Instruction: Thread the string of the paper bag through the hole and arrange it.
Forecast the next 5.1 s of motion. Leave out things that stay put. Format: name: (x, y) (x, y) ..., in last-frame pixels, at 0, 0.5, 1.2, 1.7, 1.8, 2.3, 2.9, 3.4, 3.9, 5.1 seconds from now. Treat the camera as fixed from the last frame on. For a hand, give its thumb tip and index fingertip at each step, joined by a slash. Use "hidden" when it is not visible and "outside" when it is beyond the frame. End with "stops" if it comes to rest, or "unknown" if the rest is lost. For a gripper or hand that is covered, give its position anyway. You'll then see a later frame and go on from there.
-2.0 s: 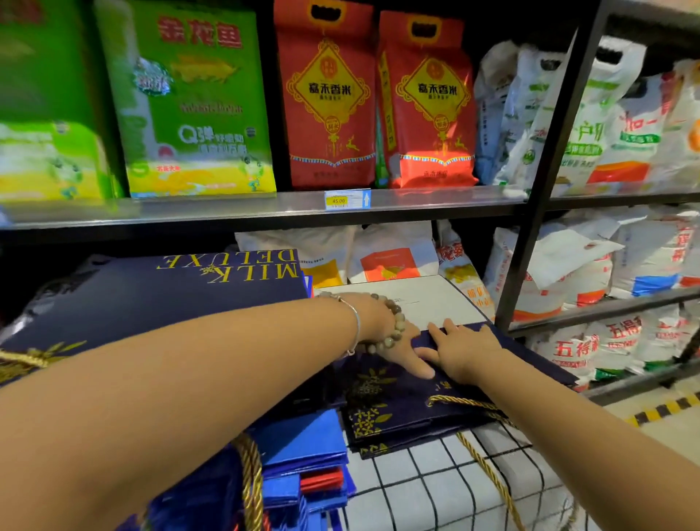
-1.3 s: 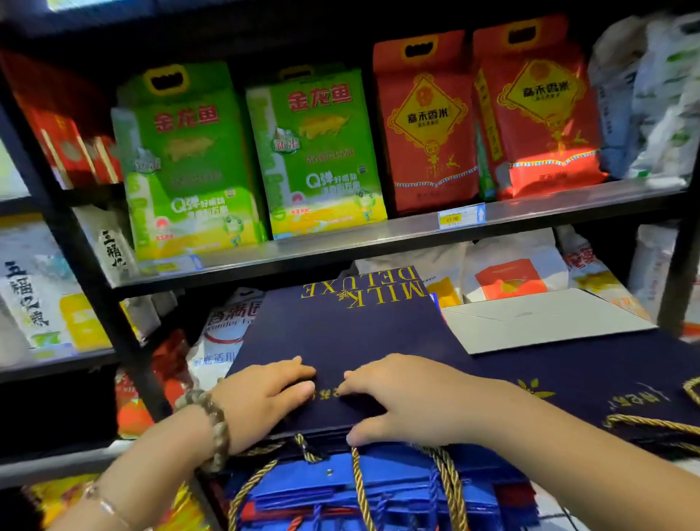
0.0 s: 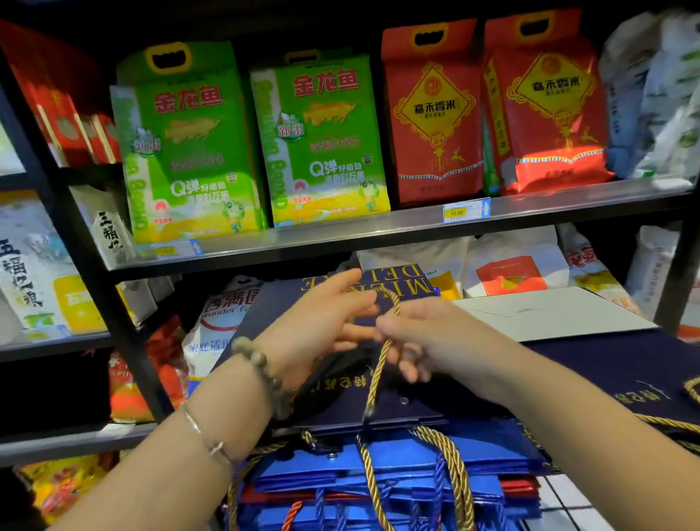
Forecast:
navy paper gift bag with gold rope handles: (355, 356) (355, 356) (355, 356) (318, 372) (318, 372) (328, 363) (328, 345) (320, 338) (310, 333) (470, 199)
left hand: (373, 292)/(378, 279) (386, 368)/(386, 375) (398, 377)/(390, 344) (413, 441)/(394, 401) (409, 435)/(394, 404) (380, 410)/(373, 403) (379, 394)/(360, 407) (383, 374)/(371, 397) (383, 344)/(387, 330) (371, 278)/(381, 239)
right hand: (371, 320)/(373, 341) (400, 322)/(408, 330) (398, 386)/(399, 382) (405, 398)/(400, 400) (405, 402)/(399, 404) (391, 391)/(388, 397) (416, 368)/(364, 345) (408, 365)/(408, 365) (401, 384)/(403, 379) (397, 298)/(406, 228)

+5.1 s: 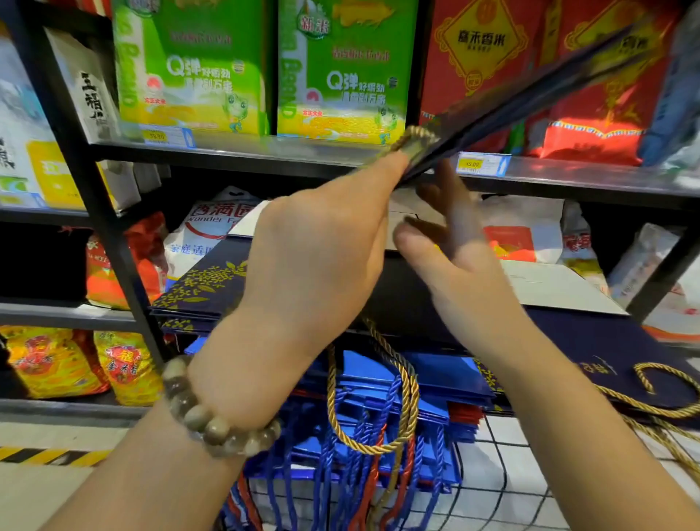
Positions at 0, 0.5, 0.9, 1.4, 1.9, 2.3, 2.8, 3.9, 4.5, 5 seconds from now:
navy paper gift bag with gold rope handles: (514, 99) (250, 118) (289, 173) (326, 257) (332, 264) (320, 272) (320, 272) (304, 293) (281, 299) (284, 296)
left hand: (374, 184)/(395, 145) (322, 214)/(284, 171) unknown
right hand: (396, 216)/(423, 145) (320, 191)/(304, 136) (334, 194)/(312, 170) (412, 310)/(428, 314) (437, 205)/(415, 184) (419, 200)/(426, 177) (327, 281)/(333, 303) (343, 277)/(309, 271) (297, 312)/(290, 314) (294, 313)/(292, 319)

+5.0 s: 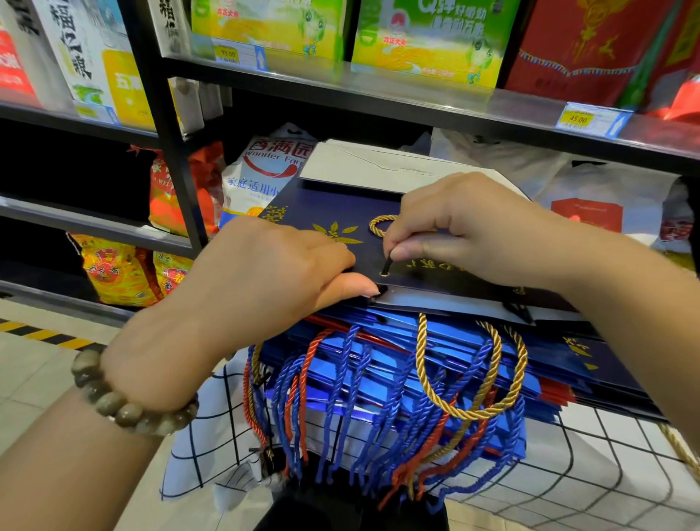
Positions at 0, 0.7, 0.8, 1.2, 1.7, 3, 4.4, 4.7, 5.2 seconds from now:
navy paper gift bag with gold rope handles: (394, 230) (392, 215) (397, 213) (418, 234) (442, 229) outside (675, 342) (648, 308) (648, 308)
left hand: (375, 277)/(334, 269) (370, 246)/(334, 251) (370, 238)/(343, 247) (387, 243)/(363, 274) (366, 193)/(371, 177) (642, 228)/(609, 220) (695, 262)/outside (620, 298)/(638, 256) (427, 264)/(419, 225)
right hand: (380, 255)/(373, 263) (379, 231)/(383, 252) (382, 231)/(382, 245) (405, 275)/(438, 281) (406, 283)/(439, 298) outside (617, 312)/(646, 290) (627, 264)/(635, 234) (462, 304)/(423, 300)

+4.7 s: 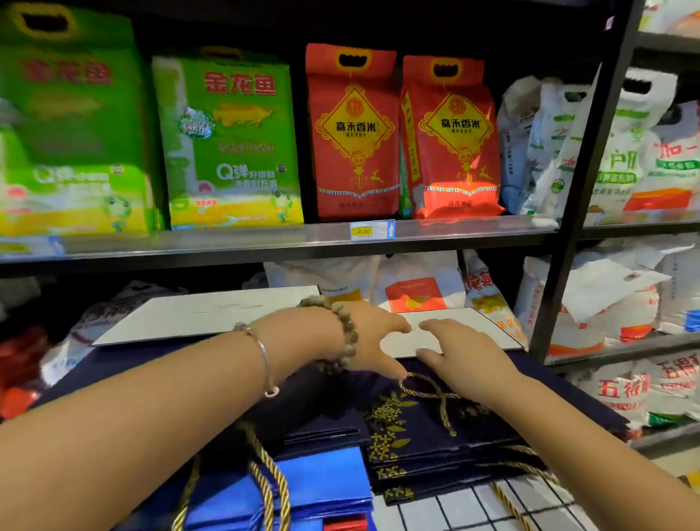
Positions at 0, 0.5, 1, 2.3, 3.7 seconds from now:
navy paper gift bag with gold rope handles: (208, 367) (208, 367) (208, 367) (208, 367) (185, 404)
left hand: (400, 383)/(411, 336) (157, 455)/(210, 380) (174, 469)/(206, 425) (108, 299)/(112, 327) (60, 501)/(65, 511)
right hand: (411, 343)/(413, 314) (251, 459)/(208, 474) (182, 326)/(182, 340) (98, 435)/(100, 442) (109, 526)/(115, 528)

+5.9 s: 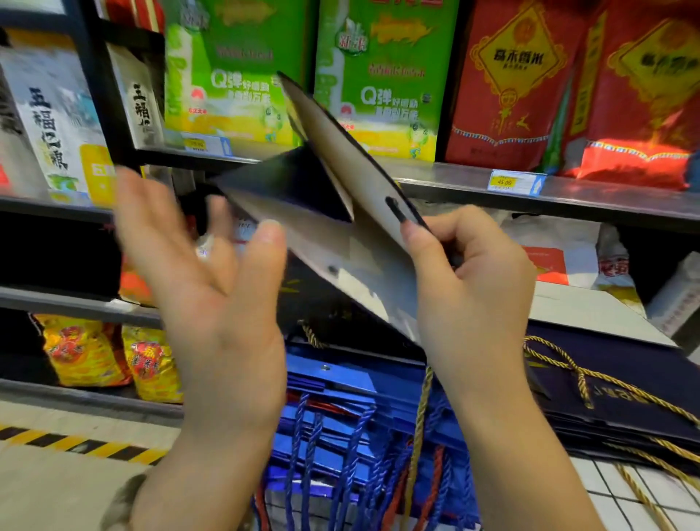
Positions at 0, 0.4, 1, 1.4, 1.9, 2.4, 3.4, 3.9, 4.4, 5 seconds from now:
navy paper gift bag with gold rope handles: (345, 224) (364, 243) (387, 265) (335, 275) (347, 284) (334, 277) (334, 277) (334, 296) (339, 293) (339, 279)

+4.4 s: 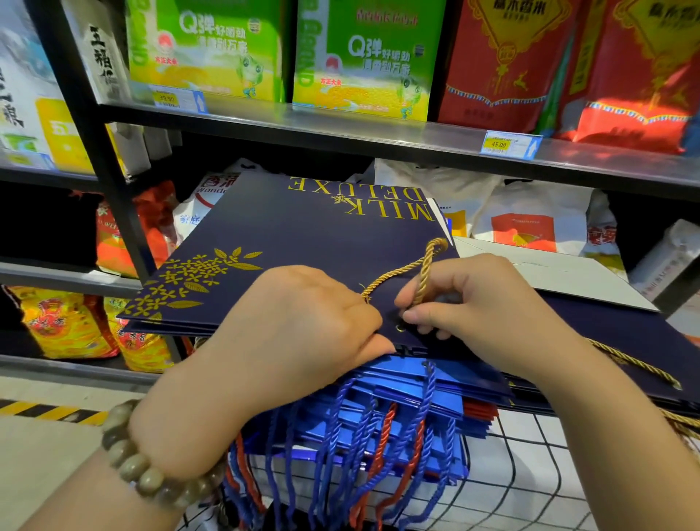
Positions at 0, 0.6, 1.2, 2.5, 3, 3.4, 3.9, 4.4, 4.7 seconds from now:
navy paper gift bag with gold rope handles: (317, 252) (316, 236) (309, 242) (337, 257) (369, 241) (586, 242) (611, 328) (617, 329) (592, 311)
left hand: (388, 330)/(350, 330) (385, 283)/(356, 293) (370, 326)/(362, 340) (243, 232)/(220, 230) (283, 172)/(260, 197) (494, 188)/(451, 189) (508, 292)/(486, 270) (611, 417)/(586, 330) (592, 415)/(578, 330)
right hand: (398, 313)/(397, 312) (409, 299)/(375, 257) (401, 308)/(373, 272) (443, 266)/(465, 304) (490, 242)/(517, 271) (663, 250)/outside (659, 326)/outside (600, 323)/(628, 297) (580, 333)/(599, 308)

